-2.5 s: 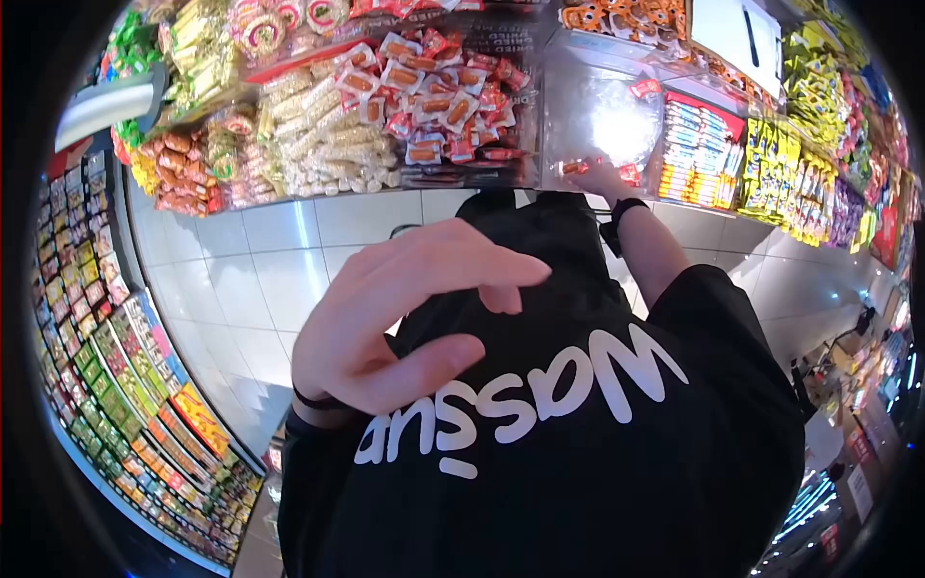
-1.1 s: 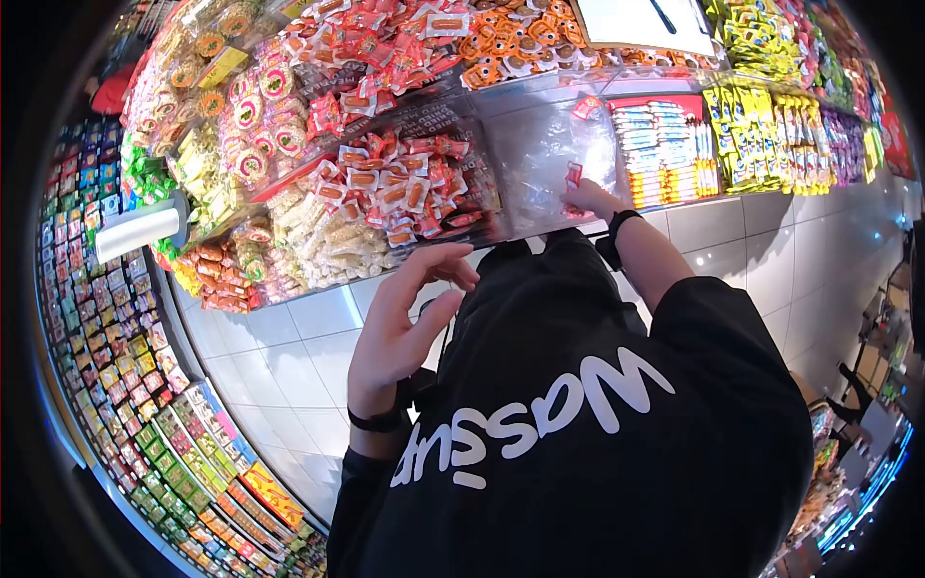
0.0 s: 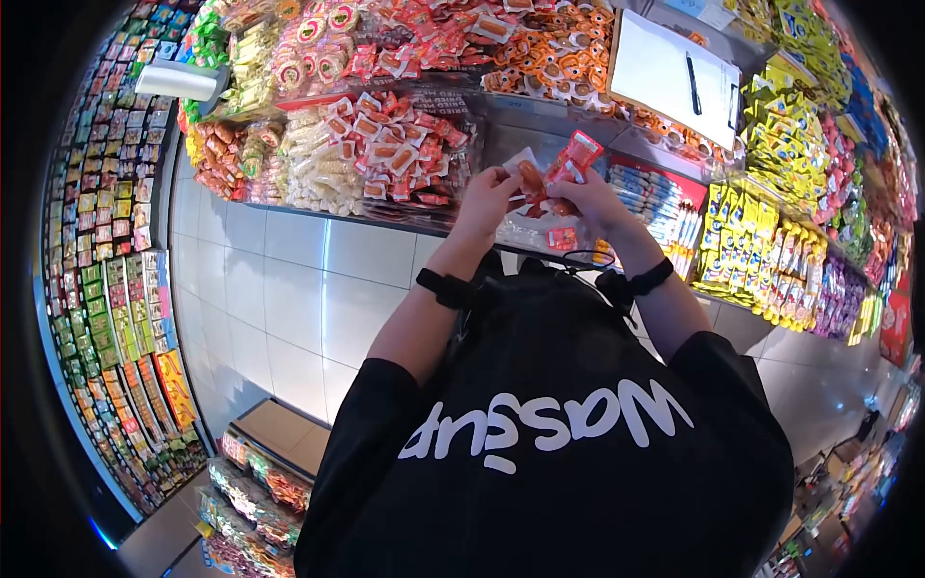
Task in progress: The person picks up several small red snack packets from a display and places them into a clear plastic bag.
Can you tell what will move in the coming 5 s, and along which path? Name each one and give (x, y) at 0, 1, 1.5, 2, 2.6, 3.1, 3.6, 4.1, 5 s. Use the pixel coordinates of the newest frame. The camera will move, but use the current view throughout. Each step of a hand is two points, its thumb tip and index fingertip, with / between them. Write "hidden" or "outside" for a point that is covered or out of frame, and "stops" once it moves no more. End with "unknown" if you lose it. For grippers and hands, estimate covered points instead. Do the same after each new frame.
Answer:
bunch of red snack packets: (567, 171) (565, 204) (573, 207) (578, 205) (565, 208) (563, 202) (574, 198) (593, 187) (573, 201)
left hand: (517, 176)/(522, 175) (425, 182)/(480, 186) (426, 209)/(501, 224) (507, 202)/(509, 206) (533, 207)/(529, 210) (529, 216)/(527, 210) (484, 191)/(496, 193) (487, 208)/(500, 209) (527, 209)/(526, 204)
right hand: (551, 184)/(551, 174) (573, 182)/(570, 187) (581, 185)/(575, 190) (594, 179)/(584, 186) (583, 184)/(571, 190) (568, 185)/(558, 193) (577, 181)/(569, 185) (591, 190)/(575, 184) (566, 232)/(553, 217)

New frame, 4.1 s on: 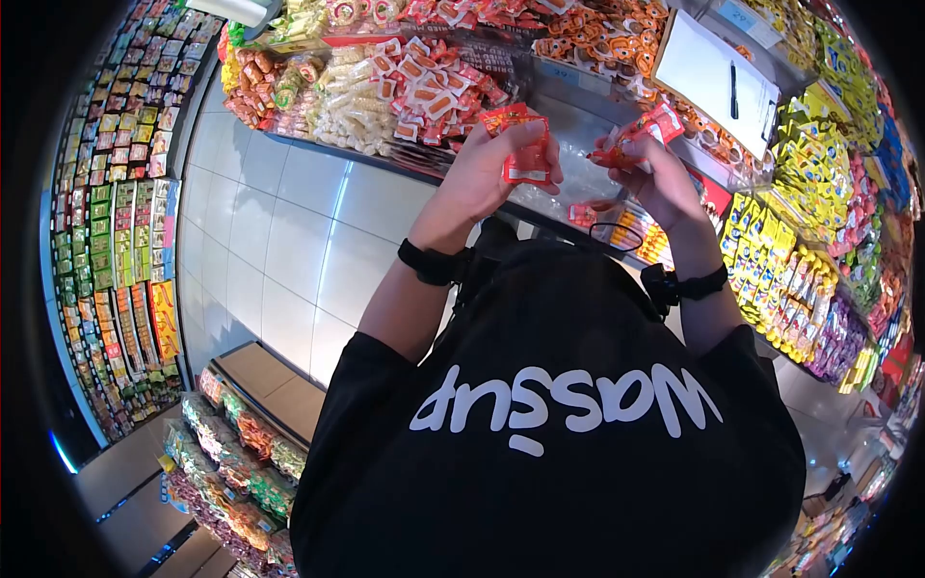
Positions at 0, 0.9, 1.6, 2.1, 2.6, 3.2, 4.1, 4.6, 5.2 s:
bunch of red snack packets: (633, 140) (613, 148) (485, 134) (384, 137) (376, 150) (391, 170) (574, 269) (499, 261) (353, 207)
left hand: (534, 124)/(545, 131) (568, 143)/(567, 142) (461, 127)/(466, 126) (373, 150)/(376, 151) (352, 156)/(361, 157) (392, 170)/(407, 156) (575, 286)/(573, 260) (495, 259)/(485, 240) (344, 206)/(347, 193)
right hand: (632, 141)/(616, 135) (602, 176)/(590, 161) (506, 168)/(495, 153) (408, 133)/(416, 127) (414, 147)/(420, 133) (417, 165)/(421, 156) (621, 261)/(609, 255) (533, 245)/(525, 244) (387, 206)/(390, 200)

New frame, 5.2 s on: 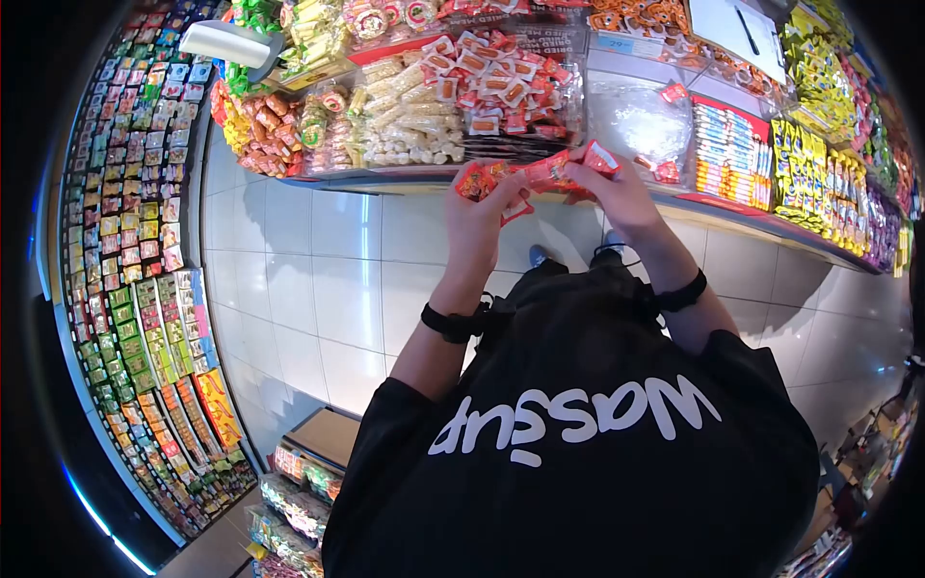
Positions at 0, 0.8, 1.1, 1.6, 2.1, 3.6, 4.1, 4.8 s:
bunch of red snack packets: (523, 178) (472, 210) (480, 208) (542, 162) (655, 109) (692, 81) (698, 82) (694, 91)
left hand: (516, 176)/(508, 165) (461, 189)/(487, 183) (476, 190)/(497, 180) (548, 161)/(554, 139) (659, 100)/(655, 92) (698, 74)/(693, 66) (706, 81)/(701, 71) (703, 85)/(706, 81)
right hand: (571, 166)/(566, 163) (490, 182)/(495, 180) (498, 183)/(502, 179) (605, 95)/(564, 121) (693, 103)/(686, 105) (745, 67)/(718, 80) (727, 78)/(719, 64) (718, 62)/(692, 57)

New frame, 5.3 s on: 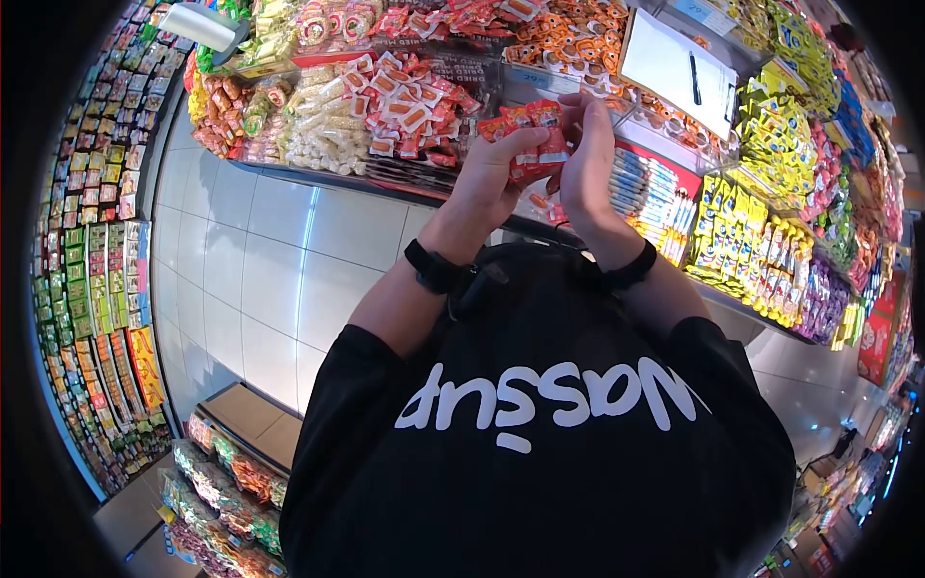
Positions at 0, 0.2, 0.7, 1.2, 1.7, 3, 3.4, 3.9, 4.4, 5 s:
bunch of red snack packets: (529, 137) (508, 136) (538, 147) (535, 151) (501, 141) (466, 111) (409, 90) (414, 94) outside hidden
left hand: (537, 128)/(546, 124) (520, 130)/(528, 120) (557, 164)/(544, 131) (559, 164)/(548, 130) (503, 133)/(503, 116) (481, 113)/(480, 95) (415, 110)/(408, 81) (413, 102)/(415, 63) (370, 93)/(382, 85) (363, 102)/(375, 102)
right hand: (593, 109)/(560, 106) (610, 105)/(573, 114) (628, 89)/(599, 115) (600, 95)/(568, 114) (550, 154)/(552, 161) (500, 129)/(508, 139) (395, 99)/(417, 83) (423, 79)/(426, 79) outside (585, 19)/(579, 20)

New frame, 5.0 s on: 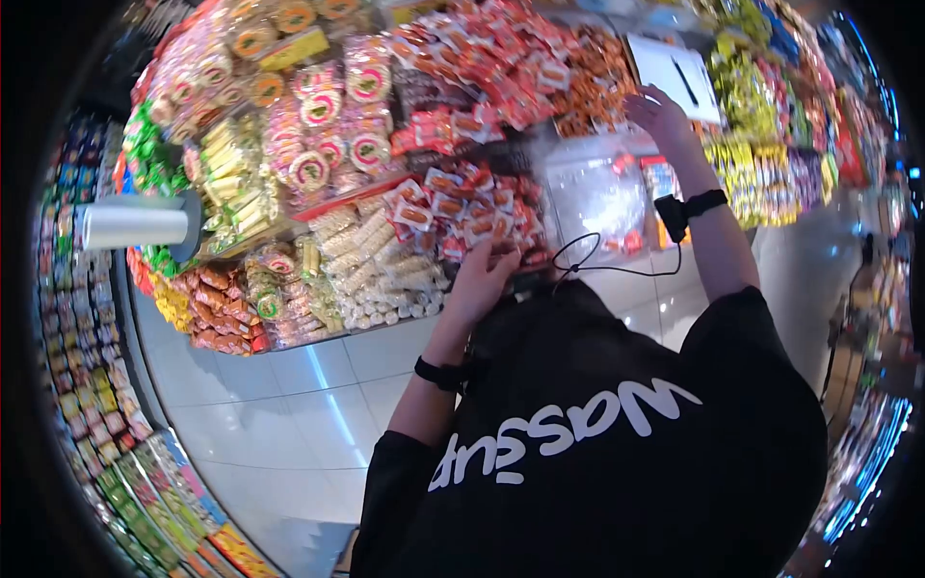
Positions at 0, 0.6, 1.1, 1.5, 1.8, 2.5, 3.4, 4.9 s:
small red snack packets: (630, 241) (615, 245) (614, 241) (621, 247) (626, 243) (663, 244) (630, 283) (652, 566)
small red snack packet: (623, 162) (623, 162) (623, 162) (623, 162) (623, 162) (623, 162) (620, 164) (659, 561)
left hand: (516, 255)/(512, 246) (523, 269)/(523, 260) (553, 265)/(550, 258) (617, 251)/(608, 248) (656, 244)/(646, 241) (676, 215)/(676, 218) (639, 273)/(636, 268) (662, 575)/(658, 566)
right hand: (653, 91)/(637, 88) (612, 244)/(637, 232) (610, 238)/(629, 231) (625, 246)/(625, 237) (633, 243)/(633, 232) (681, 215)/(670, 210) (624, 162)/(625, 161) (668, 564)/(663, 563)

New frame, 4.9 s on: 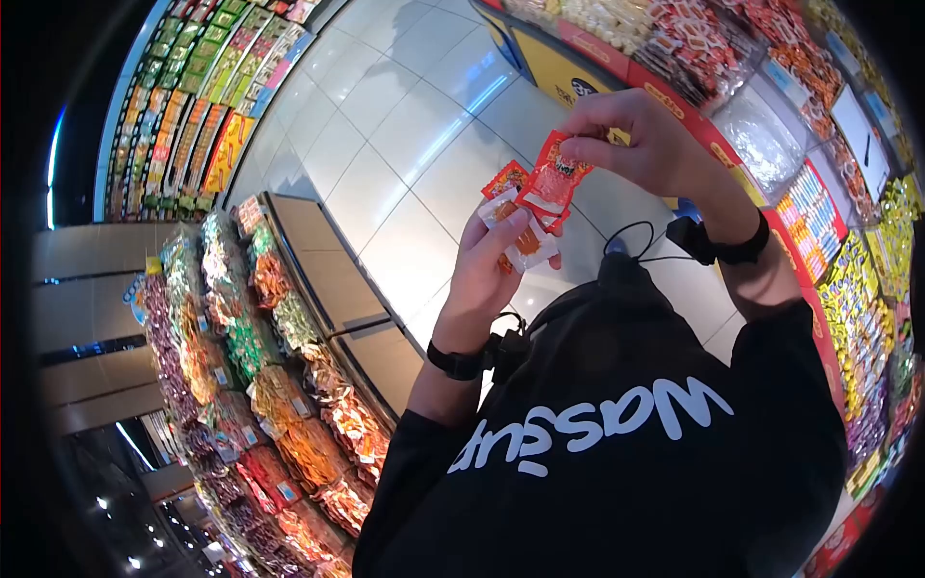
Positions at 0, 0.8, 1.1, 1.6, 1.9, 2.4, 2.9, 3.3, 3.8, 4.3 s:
small red snack packets: (516, 220) (424, 247) (451, 252) (572, 272) (691, 237) (870, 234) (880, 221) (827, 141) (756, 84) (765, 115)
small red snack packet: (556, 173) (520, 191) (537, 286) (624, 294) (716, 283) (881, 291) (886, 253) (838, 155) (770, 96) (772, 126)
left hand: (517, 212)/(538, 189) (424, 252)/(432, 223) (454, 258)/(456, 239) (561, 266)/(578, 250) (692, 243)/(690, 224) (867, 241)/(867, 230) (885, 216)/(884, 214) (818, 109)/(833, 136) (755, 63)/(767, 86) (772, 112)/(773, 124)
right hand: (573, 152)/(570, 146) (495, 161)/(492, 170) (490, 276)/(502, 263) (604, 301)/(618, 288) (700, 289)/(706, 269) (885, 254)/(881, 251) (889, 222)/(881, 216) (843, 140)/(831, 130) (776, 88)/(770, 88) (772, 111)/(766, 114)

